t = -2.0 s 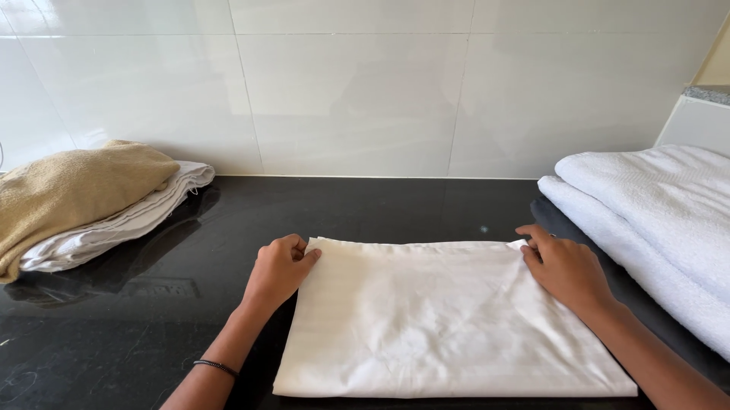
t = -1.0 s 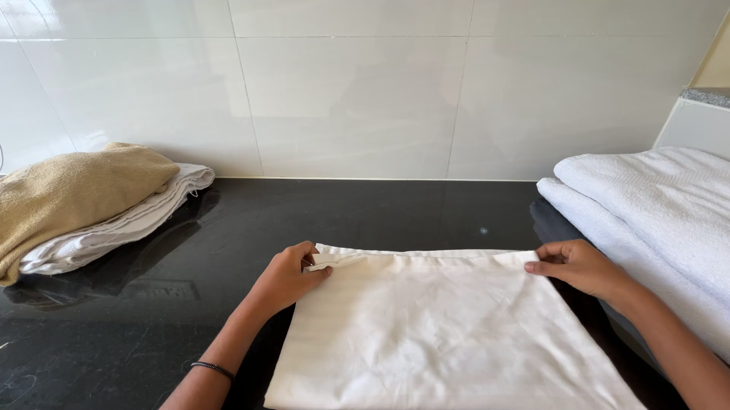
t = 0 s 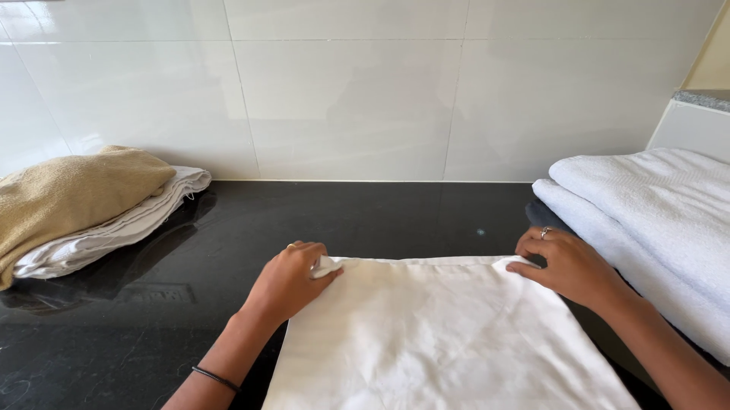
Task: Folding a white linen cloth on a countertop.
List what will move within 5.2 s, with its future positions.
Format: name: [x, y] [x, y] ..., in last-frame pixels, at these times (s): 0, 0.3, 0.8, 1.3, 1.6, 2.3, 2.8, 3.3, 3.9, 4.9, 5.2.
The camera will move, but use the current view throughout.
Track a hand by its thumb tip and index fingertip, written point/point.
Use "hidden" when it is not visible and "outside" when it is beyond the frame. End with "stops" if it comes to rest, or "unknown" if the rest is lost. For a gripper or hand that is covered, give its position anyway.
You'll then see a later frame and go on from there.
white linen cloth: [433, 333] [432, 330] [433, 324] [434, 323] [431, 323] [428, 318] [392, 297] [386, 289] [390, 270] stops
left hand: [342, 269]/[325, 265] [328, 246]/[328, 267] [315, 258]/[297, 243] [345, 276]/[335, 250] [353, 276]/[343, 250] [411, 361]/[404, 300] [388, 331]/[372, 279] [386, 318]/[381, 280] [399, 367]/[381, 283] [341, 271]/[330, 246] [332, 273]/[316, 246]
right hand: [507, 268]/[524, 265] [511, 258]/[515, 268] [519, 253]/[526, 245] [513, 252]/[524, 222] [498, 274]/[489, 247] [491, 280]/[489, 271] [441, 319]/[435, 300] [395, 356]/[393, 301] [406, 348]/[386, 302] [453, 297]/[440, 271] [440, 316]/[427, 288]

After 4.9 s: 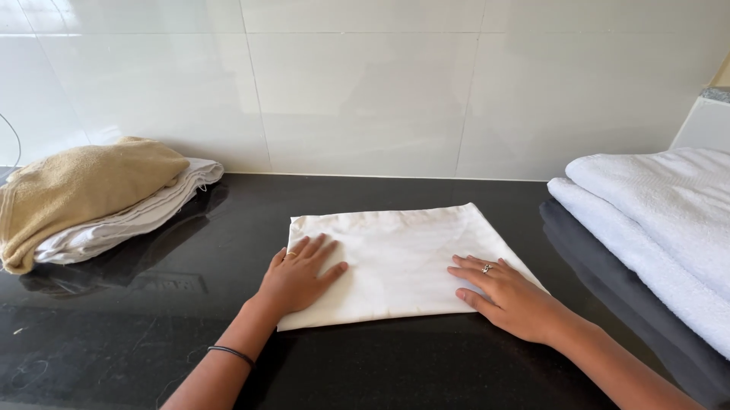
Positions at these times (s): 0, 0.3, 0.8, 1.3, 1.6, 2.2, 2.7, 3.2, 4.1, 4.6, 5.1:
white linen cloth: [396, 263] [395, 265] [411, 270] [407, 268] [410, 275] [412, 283] [406, 286] [404, 282] [423, 277] [422, 275] [423, 295]
left hand: [348, 268]/[337, 242] [339, 269]/[324, 243] [375, 277]/[359, 289] [360, 271]/[358, 264] [355, 268]/[344, 285] [334, 286]/[350, 259] [317, 306]/[352, 288] [329, 298]/[345, 285] [370, 262]/[343, 257] [357, 257]/[359, 259] [358, 269]/[359, 271]
right hand: [460, 295]/[447, 270] [447, 314]/[433, 286] [509, 259]/[502, 242] [428, 348]/[412, 304] [458, 287]/[444, 292] [494, 316]/[453, 294] [475, 335]/[454, 307] [464, 311]/[451, 287] [479, 254]/[491, 257] [476, 262]/[485, 273] [487, 269]/[492, 269]

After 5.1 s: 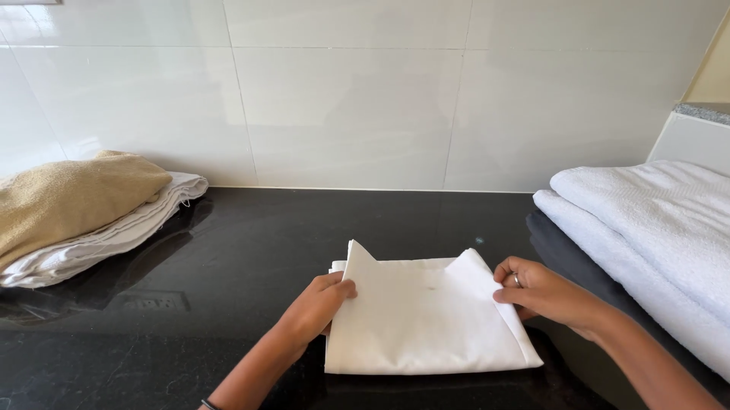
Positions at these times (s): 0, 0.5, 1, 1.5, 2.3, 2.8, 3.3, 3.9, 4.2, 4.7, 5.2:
white linen cloth: [422, 315] [415, 302] [416, 298] [420, 305] [426, 335] [438, 327] [428, 296] [399, 283] stops
left hand: [354, 289]/[355, 290] [344, 282]/[327, 244] [345, 279]/[350, 266] [360, 279]/[320, 263] [359, 262]/[381, 292] [429, 380]/[407, 352] [397, 352]/[391, 319] [393, 335]/[383, 308] [413, 347]/[403, 300] [375, 307]/[366, 276] [295, 290]/[314, 267]
right hand: [488, 288]/[492, 287] [480, 276]/[469, 263] [475, 281]/[466, 257] [478, 272]/[480, 252] [492, 270]/[480, 268] [462, 296]/[452, 270] [486, 285]/[484, 266] [443, 329]/[433, 297] [422, 347]/[408, 305] [442, 327]/[431, 287] [509, 293]/[495, 278]

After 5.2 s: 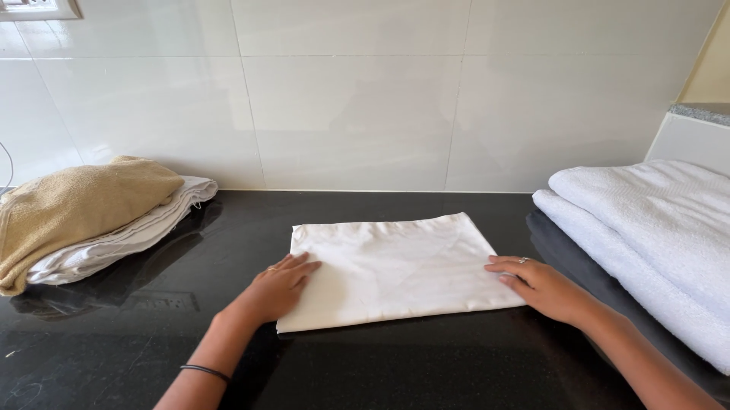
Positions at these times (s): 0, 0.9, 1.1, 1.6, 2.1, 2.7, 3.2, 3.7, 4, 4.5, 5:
white linen cloth: [397, 271] [398, 274] [400, 273] [423, 236] [415, 302] [406, 296] stops
left hand: [302, 282]/[318, 261] [280, 293]/[303, 271] [286, 293]/[307, 267] [305, 229]/[314, 249] [315, 273]/[302, 245] [409, 330]/[396, 301] [419, 283]/[415, 257] [377, 269]/[356, 246] [371, 272]/[350, 248] [367, 269]/[344, 247] [454, 317]/[433, 285]
right hand: [499, 284]/[487, 271] [517, 287]/[499, 265] [515, 299]/[494, 264] [552, 226]/[544, 227] [522, 255]/[532, 239] [435, 309]/[433, 280] [432, 311]/[432, 275] [444, 286]/[450, 262] [373, 263]/[385, 252] [426, 264]/[436, 243] [456, 264]/[469, 242]

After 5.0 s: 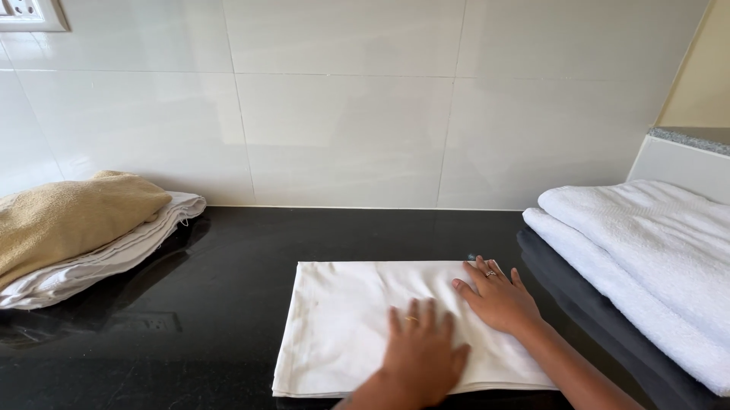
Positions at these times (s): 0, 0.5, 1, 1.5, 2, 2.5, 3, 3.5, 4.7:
white linen cloth: [406, 323] [406, 323] [406, 323] [406, 323] [406, 323] [406, 323] [392, 301] [426, 321] [427, 306]
left hand: [457, 343]/[435, 307] [402, 312]/[388, 284] [395, 312]/[388, 285] [366, 305]/[351, 277] [376, 317]/[357, 289] [390, 325]/[377, 292] [378, 307]/[353, 293] [324, 317]/[357, 307] [422, 345]/[410, 314]
right hand: [457, 285]/[469, 261] [445, 298]/[455, 281] [398, 328]/[401, 297] [433, 319]/[437, 288] [437, 315]/[445, 286] [425, 349]/[422, 312] [451, 328]/[428, 307] [496, 305]/[476, 287] [478, 311]/[470, 280]

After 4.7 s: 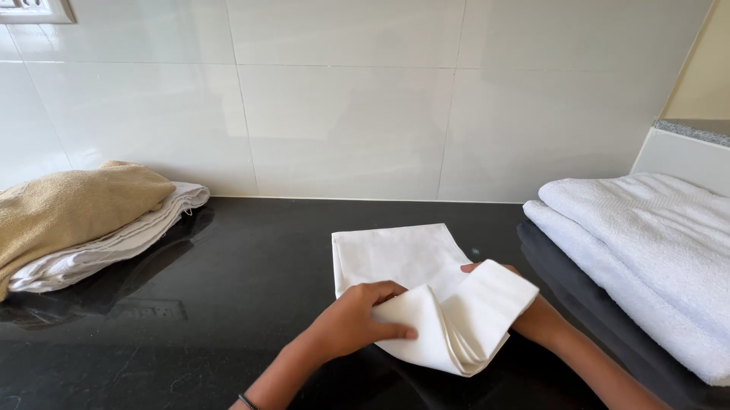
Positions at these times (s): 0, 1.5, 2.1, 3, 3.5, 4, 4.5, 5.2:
white linen cloth: [420, 294] [408, 275] [403, 279] [419, 290] [422, 295] stops
left hand: [413, 332]/[403, 303] [371, 276]/[365, 291] [380, 285]/[375, 296] [372, 281]/[367, 293] [374, 268]/[371, 265] [376, 292]/[370, 267] [375, 292]/[373, 270] [361, 281]/[343, 267]
right hand: [471, 301]/[465, 270] [485, 277]/[491, 277] [498, 286]/[498, 280] [489, 285]/[485, 280] [482, 273]/[478, 256] [467, 290]/[475, 272] [465, 295]/[486, 261] [486, 297]/[487, 292]

